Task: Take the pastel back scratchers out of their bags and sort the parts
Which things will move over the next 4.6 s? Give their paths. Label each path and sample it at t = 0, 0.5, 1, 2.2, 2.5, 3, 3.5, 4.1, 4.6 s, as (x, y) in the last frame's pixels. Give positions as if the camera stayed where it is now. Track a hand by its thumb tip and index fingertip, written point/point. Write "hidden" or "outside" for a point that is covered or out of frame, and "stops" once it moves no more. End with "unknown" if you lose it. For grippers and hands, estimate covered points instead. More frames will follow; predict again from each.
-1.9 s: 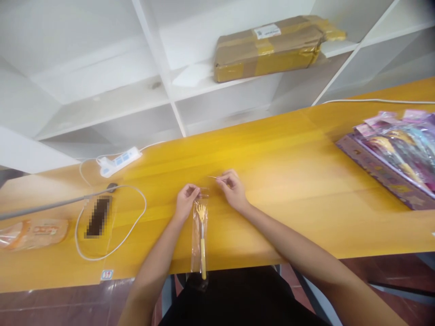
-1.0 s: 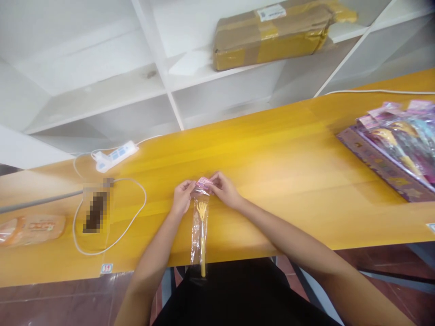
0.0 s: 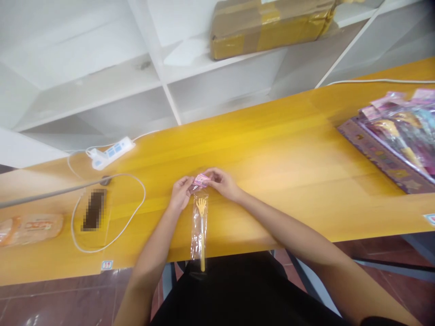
bagged yellow back scratcher: (202, 232) (202, 231) (201, 230) (199, 230) (200, 231) (199, 230) (202, 229) (204, 220) (203, 220)
pink header card: (201, 181) (202, 183) (199, 186) (194, 188) (194, 189) (193, 187) (198, 187) (204, 178) (201, 179)
left hand: (195, 178)/(194, 181) (195, 179)/(194, 182) (195, 179)/(195, 182) (193, 178)/(194, 181) (194, 177)/(196, 179) (187, 173)/(190, 176) (191, 175)/(194, 178) (203, 181)/(205, 182) (201, 180)/(204, 184)
right hand: (203, 181)/(203, 174) (205, 185)/(198, 180) (204, 185)/(198, 181) (202, 193)/(198, 189) (200, 191)/(193, 186) (200, 192)/(193, 183) (202, 182)/(200, 173) (209, 173)/(207, 173) (207, 179)/(201, 177)

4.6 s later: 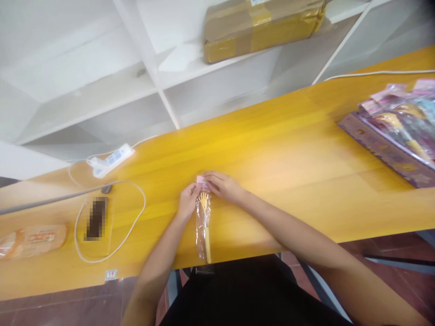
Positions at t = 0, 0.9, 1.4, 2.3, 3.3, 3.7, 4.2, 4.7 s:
bagged yellow back scratcher: (205, 225) (201, 225) (199, 227) (203, 227) (207, 219) (210, 209) (266, 154) (319, 146)
pink header card: (202, 183) (205, 184) (201, 185) (204, 184) (195, 177) (184, 175) (242, 116) (289, 106)
left hand: (201, 184)/(205, 187) (202, 185)/(205, 187) (201, 183)/(201, 186) (202, 184)/(204, 185) (192, 180)/(193, 180) (181, 177)/(185, 176) (182, 175)/(189, 173) (187, 176)/(193, 175)
right hand: (208, 183)/(201, 181) (210, 187)/(204, 186) (208, 188)/(203, 188) (204, 187)/(205, 186) (205, 183)/(205, 184) (202, 205)/(210, 201) (264, 151)/(263, 156) unknown

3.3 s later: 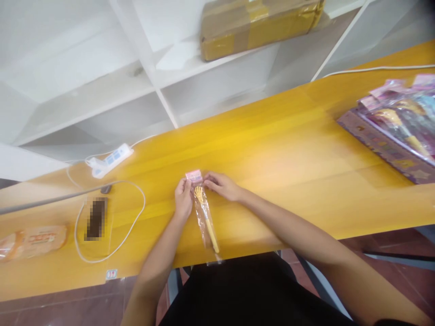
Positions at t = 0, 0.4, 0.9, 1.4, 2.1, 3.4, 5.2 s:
bagged yellow back scratcher: (206, 218) (209, 208) (264, 153) (318, 143) (415, 125) (415, 125) hidden
pink header card: (194, 177) (183, 174) (240, 114) (287, 103) (377, 84) (377, 84) hidden
bunch of bagged pastel back scratchers: (410, 120) (410, 120) (410, 120) (410, 120) (410, 120) (410, 120) (407, 111)
left hand: (190, 179)/(192, 179) (180, 177)/(184, 175) (181, 174)/(188, 173) (186, 175)/(192, 174) (175, 160)/(174, 159) (180, 160)/(179, 160) (184, 158)/(183, 156)
right hand: (204, 182)/(204, 183) (201, 204)/(209, 199) (262, 149)/(262, 154) unknown

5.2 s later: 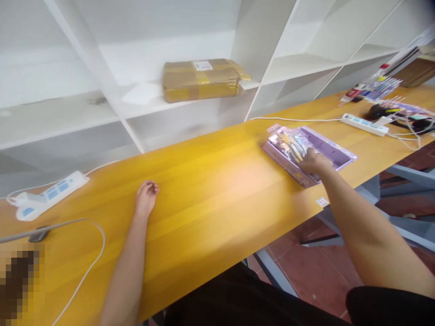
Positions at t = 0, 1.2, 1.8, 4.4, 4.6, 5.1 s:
bunch of bagged pastel back scratchers: (294, 147) hidden (294, 110) (189, 189) stops
yellow back scratcher: hidden hidden hidden hidden (301, 151) (294, 158)
clear plastic bag: hidden hidden hidden hidden (301, 149) (293, 157)
left hand: (153, 185)/(152, 184) (154, 185)/(153, 183) (155, 184)/(157, 184) (172, 188)/(171, 187) stops

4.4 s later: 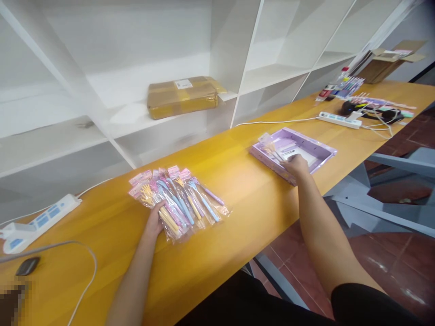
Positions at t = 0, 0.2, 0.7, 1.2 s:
clear plastic bag: hidden (285, 151) (279, 158) hidden

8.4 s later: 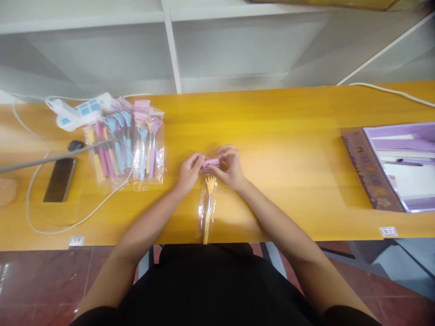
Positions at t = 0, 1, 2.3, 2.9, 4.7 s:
yellow back scratcher: (208, 207) (210, 208) (214, 200) (232, 158) (228, 153)
clear plastic bag: (207, 204) (208, 204) (219, 185) (244, 142) (312, 106)
pink header card: (211, 164) (216, 163) (213, 185) stops
left hand: (204, 156)/(206, 161) (214, 165)/(213, 164) (216, 173)/(215, 168) (220, 181)/(220, 185) (214, 173)/(207, 181)
right hand: (211, 166)/(220, 155) (220, 156)/(219, 159) (228, 153)/(225, 161) (271, 135)/(263, 139) (321, 102)/(318, 109)

